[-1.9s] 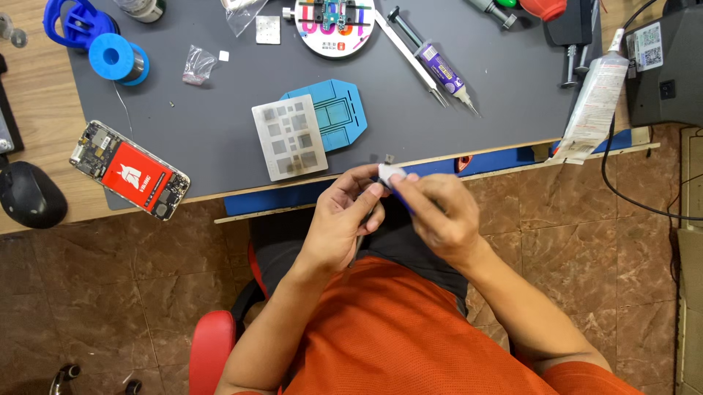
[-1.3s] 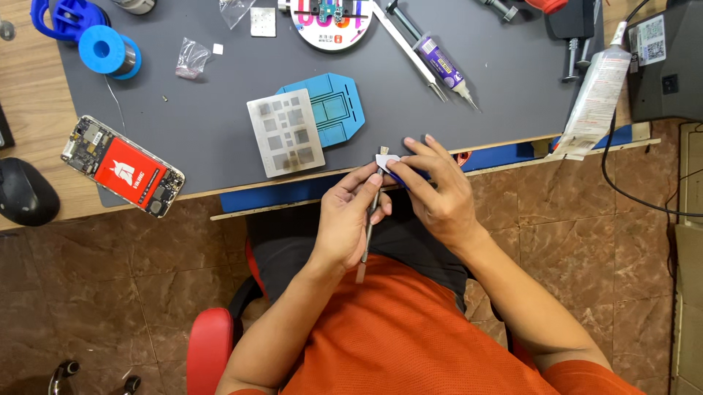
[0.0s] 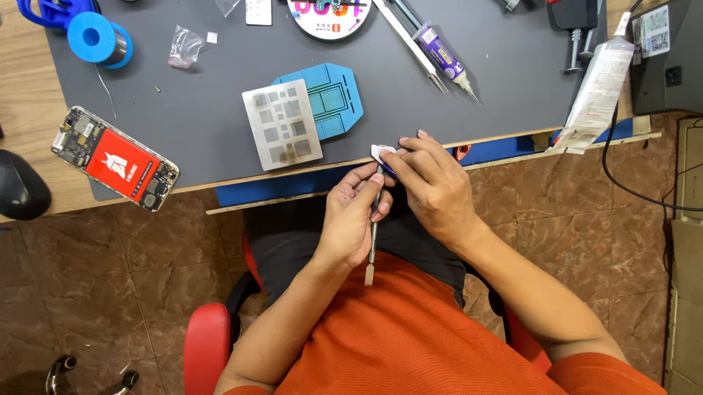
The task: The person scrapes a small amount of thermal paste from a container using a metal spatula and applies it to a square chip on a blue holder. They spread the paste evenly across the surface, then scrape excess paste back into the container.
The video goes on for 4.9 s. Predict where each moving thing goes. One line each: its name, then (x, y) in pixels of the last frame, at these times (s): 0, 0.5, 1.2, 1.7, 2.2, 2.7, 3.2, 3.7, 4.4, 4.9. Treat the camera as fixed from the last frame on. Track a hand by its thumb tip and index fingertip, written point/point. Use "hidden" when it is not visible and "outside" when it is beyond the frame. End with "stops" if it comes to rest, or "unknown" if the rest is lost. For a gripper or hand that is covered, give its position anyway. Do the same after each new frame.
blue-handled RF4 pry blade: (390, 163) (390, 163) (407, 157) (393, 174) (389, 165) (396, 178) (395, 176) (402, 173) (398, 179) (389, 184)
left hand: (380, 175)/(382, 165) (380, 176)/(383, 165) (374, 180)/(382, 167) (384, 176)/(382, 165) (383, 177)/(380, 164) (389, 188)/(385, 171) (387, 190)/(383, 175) (384, 194)/(383, 172) (379, 190)/(380, 175) (377, 184)/(376, 180)
right hand: (397, 159)/(381, 153) (399, 158)/(383, 152) (417, 153)/(402, 147) (400, 168)/(388, 166) (402, 160)/(385, 156) (405, 178)/(388, 173) (406, 176)/(389, 171) (411, 172)/(396, 165) (405, 185)/(394, 166) (370, 230)/(374, 182)

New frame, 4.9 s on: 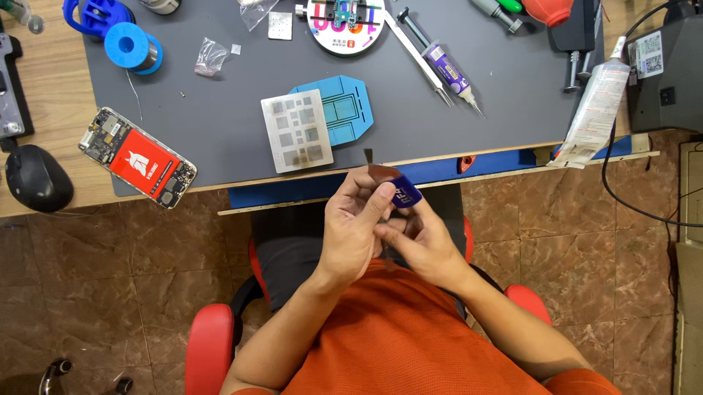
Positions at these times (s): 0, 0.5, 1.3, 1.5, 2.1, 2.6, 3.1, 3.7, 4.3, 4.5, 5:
double-ended metal spatula: (381, 214) (456, 191) (455, 189) (456, 188) (452, 185) (452, 184) (448, 183) (443, 182) (453, 186) (448, 189) (436, 198)
blue-handled RF4 pry blade: (397, 187) (385, 185) (386, 178) (388, 178) (388, 178) (387, 178) (388, 179) (388, 179) (364, 192) (349, 194) (342, 208)
left hand: (385, 186)/(384, 182) (385, 180)/(380, 183) (385, 172)/(381, 175) (386, 172)/(383, 175) (385, 173)/(382, 176) (386, 172)/(383, 174) (386, 173)/(383, 176) (385, 174)/(383, 175) (360, 193)/(360, 187) (345, 195)/(347, 183) (329, 204)/(360, 185)
right hand: (376, 232)/(382, 186) (442, 187)/(431, 171) (431, 183)/(408, 168) (431, 182)/(409, 167) (427, 178)/(406, 167) (426, 177)/(406, 167) (422, 177)/(402, 166) (415, 173)/(395, 165) (425, 174)/(412, 160) (421, 175)/(411, 160) (410, 191)/(402, 177)

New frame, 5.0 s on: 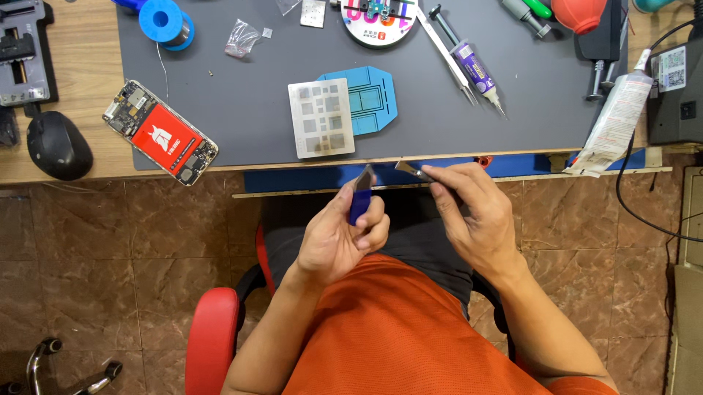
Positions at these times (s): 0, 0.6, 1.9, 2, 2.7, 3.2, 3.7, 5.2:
double-ended metal spatula: (459, 191) (450, 187) (441, 163) (442, 157) (420, 158) (412, 169) (402, 168) (450, 140)
blue-handled RF4 pry blade: (361, 196) (367, 203) (260, 102) stops
small clear plastic bag: (241, 39) (241, 39) (239, 35) (241, 32) (374, 163) (354, 116) (343, 112) (193, 35)
left hand: (350, 192)/(382, 175) (355, 191)/(390, 184) (222, 48)/(228, 27) (234, 48)/(234, 43) (359, 165)/(360, 159) (339, 126)/(338, 111) (349, 133)/(346, 123) (198, 51)/(176, 15)
right hand: (434, 183)/(426, 169) (420, 184)/(412, 175) (422, 154)/(414, 139) (421, 144)/(413, 131) (392, 159)/(391, 153) (390, 163)/(381, 145) (381, 154)/(372, 149) (438, 134)/(430, 118)

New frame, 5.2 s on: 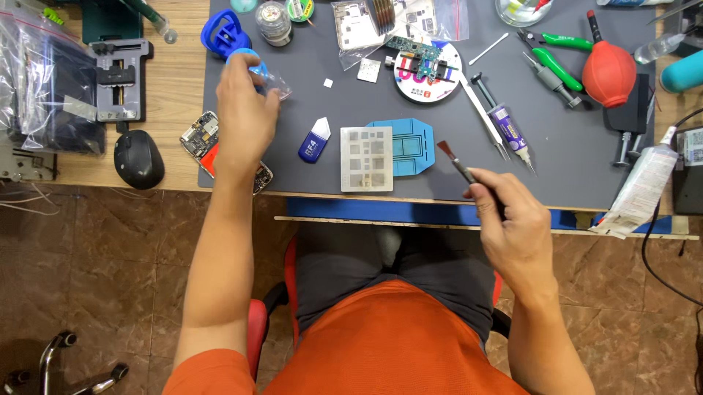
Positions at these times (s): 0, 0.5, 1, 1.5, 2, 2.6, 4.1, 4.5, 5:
double-ended metal spatula: (485, 193) (523, 189) (518, 188) (473, 190) (590, 150) (663, 209) (548, 230) (553, 224) (560, 203)
small round paste jar: (275, 27) (275, 27) (269, 17) (443, 194) (454, 191) (444, 175) (431, 172) (430, 169) (441, 175)
clear round jar lid with sticker: (271, 14) (271, 14) (266, 3) (452, 190) (572, 146) (575, 141) stops
left hand: (269, 94)/(258, 65) (286, 36)/(248, 1) (279, 36)/outside (436, 218)/(444, 148) (457, 215)/(458, 163) (453, 200)/(439, 155) (435, 184)/(416, 164) (433, 188)/(416, 151) (442, 198)/(433, 145)
right hand: (475, 187)/(469, 172) (518, 182)/(512, 167) (511, 181)/(505, 166) (435, 199)/(452, 171) (551, 153)/(588, 126) (624, 187)/(614, 176) (471, 192)/(472, 188) (477, 196)/(477, 192) (486, 187)/(484, 188)

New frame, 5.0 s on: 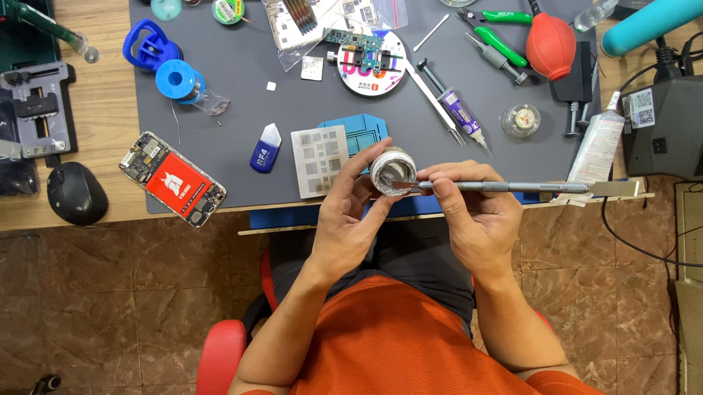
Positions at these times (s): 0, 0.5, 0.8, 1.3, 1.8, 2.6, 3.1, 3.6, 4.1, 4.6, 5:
double-ended metal spatula: (511, 188) (505, 179) (504, 172) (499, 162) (493, 154) (496, 163) (481, 155) (573, 155) (536, 188) (539, 141) (510, 199)
small round paste jar: (392, 172) (395, 176) (399, 181) (403, 192) (401, 187) (400, 184) (400, 183) (406, 170) (452, 170) (440, 172) (450, 180)
clear round jar lid with sticker: (522, 120) (522, 120) (522, 120) (522, 120) (522, 120) (522, 120) (522, 120) (522, 120) (522, 120) (526, 120) (467, 177)
left hand: (398, 195)/(380, 142) (394, 197)/(384, 145) (393, 201)/(390, 148) (392, 210)/(399, 155) (393, 205)/(398, 153) (394, 203)/(392, 152) (393, 204)/(391, 152) (408, 192)/(396, 149) (452, 188)/(443, 150) (441, 193)/(429, 152) (450, 198)/(445, 154)
right hand: (438, 180)/(437, 180) (435, 179)/(434, 178) (435, 180)/(432, 179) (434, 184)/(430, 183) (431, 171)/(426, 174) (433, 171)/(429, 171) (432, 165)/(427, 168) (528, 139)/(522, 132) (482, 168)/(514, 147) (510, 130)/(534, 124) (460, 203)/(481, 183)

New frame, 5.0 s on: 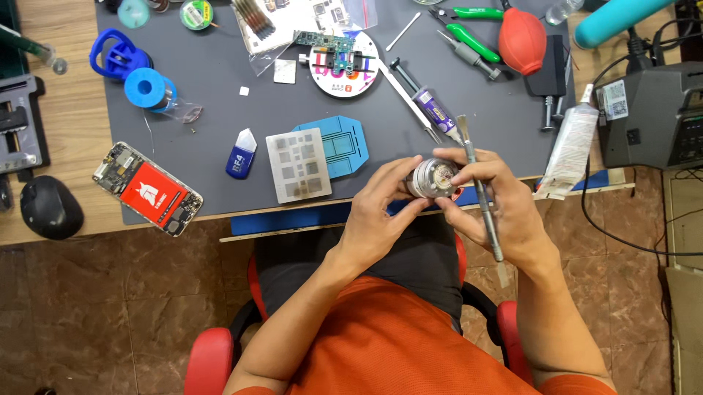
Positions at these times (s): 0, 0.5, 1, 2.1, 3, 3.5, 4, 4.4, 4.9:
double-ended metal spatula: (482, 197) (473, 204) (505, 137) (373, 188) (374, 173) (363, 192) (339, 202) (329, 207) (330, 208)
small round paste jar: (424, 180) (411, 185) (478, 120) (441, 104) stops
clear round jar lid with sticker: (439, 177) (429, 184) (490, 116) (452, 99) stops
left hand: (425, 198)/(418, 154) (417, 205)/(405, 165) (250, 143)/(252, 128) (296, 195)/(297, 155) stops
right hand: (434, 202)/(453, 182) (417, 207)/(454, 179) (471, 133)/(499, 118) (351, 167)/(345, 156) (358, 159)/(344, 144) (332, 173)/(332, 162) (318, 182)/(318, 166) (314, 180)/(311, 169) (314, 180)/(310, 173)

